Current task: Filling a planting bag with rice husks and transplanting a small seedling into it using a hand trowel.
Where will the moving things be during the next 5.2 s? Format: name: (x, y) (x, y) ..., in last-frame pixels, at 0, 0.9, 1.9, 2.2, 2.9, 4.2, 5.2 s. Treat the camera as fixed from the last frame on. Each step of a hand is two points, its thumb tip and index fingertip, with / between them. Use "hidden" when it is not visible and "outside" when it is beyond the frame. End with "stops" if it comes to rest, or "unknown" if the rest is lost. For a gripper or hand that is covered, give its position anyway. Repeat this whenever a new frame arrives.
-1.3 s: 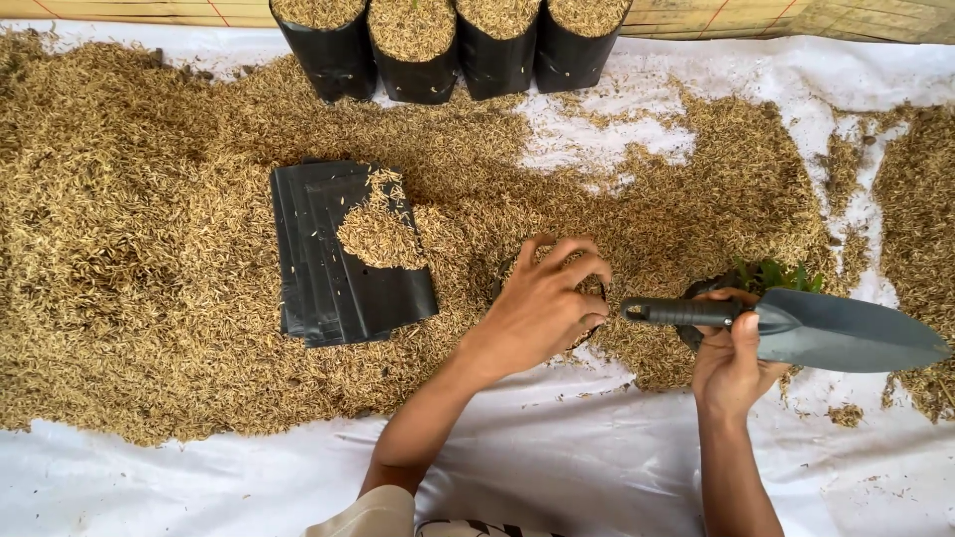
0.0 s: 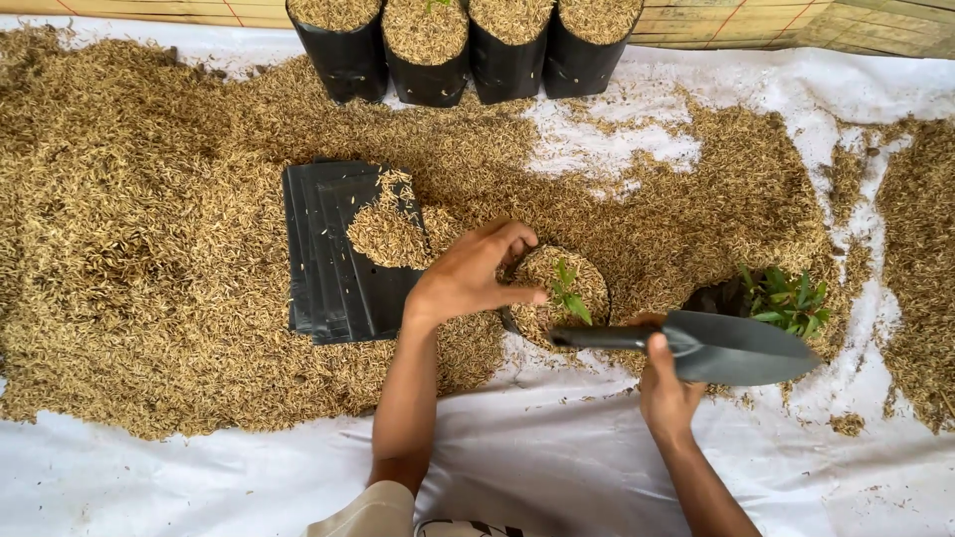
dark hand trowel: (698, 345) (596, 226) (650, 292) (662, 332) (601, 359) (656, 331) (575, 259)
left hand: (542, 295)/(534, 243) (477, 200)/(484, 198) (532, 307)/(545, 297) (527, 294)/(539, 285) (525, 286)/(531, 275) (527, 303)/(529, 233) (495, 216)/(497, 195)
right hand: (650, 339)/(664, 323) (635, 243)/(614, 206) (686, 309)/(678, 270) (690, 346)/(687, 312) (628, 375)/(632, 340) (678, 349)/(689, 320) (603, 265)/(590, 237)

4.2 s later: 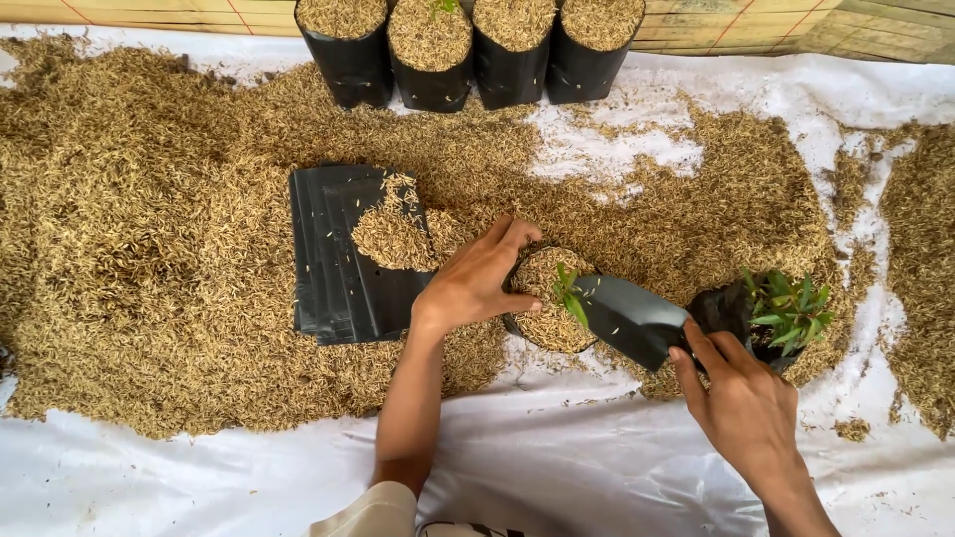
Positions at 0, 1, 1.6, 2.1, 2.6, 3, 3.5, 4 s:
dark hand trowel: (661, 331) (580, 260) (653, 372) (656, 385) stops
black planting bag with rice husks and seedling: (557, 300) (557, 300) (557, 300) (559, 298) (587, 270) (633, 127) (611, 96) (608, 90)
left hand: (532, 306)/(534, 237) (501, 219)/(503, 198) (506, 228)/(508, 214) (560, 369)/(505, 258) (572, 340)/(525, 224) (603, 196)/(576, 77) (601, 158)/(563, 65) (599, 157)/(540, 80)
right hand: (683, 352)/(695, 323) (608, 268)/(595, 241) (661, 402)/(682, 374) (560, 352)/(606, 265) (563, 324)/(630, 233) (589, 193)/(663, 107) (585, 152)/(646, 76) (591, 157)/(664, 108)

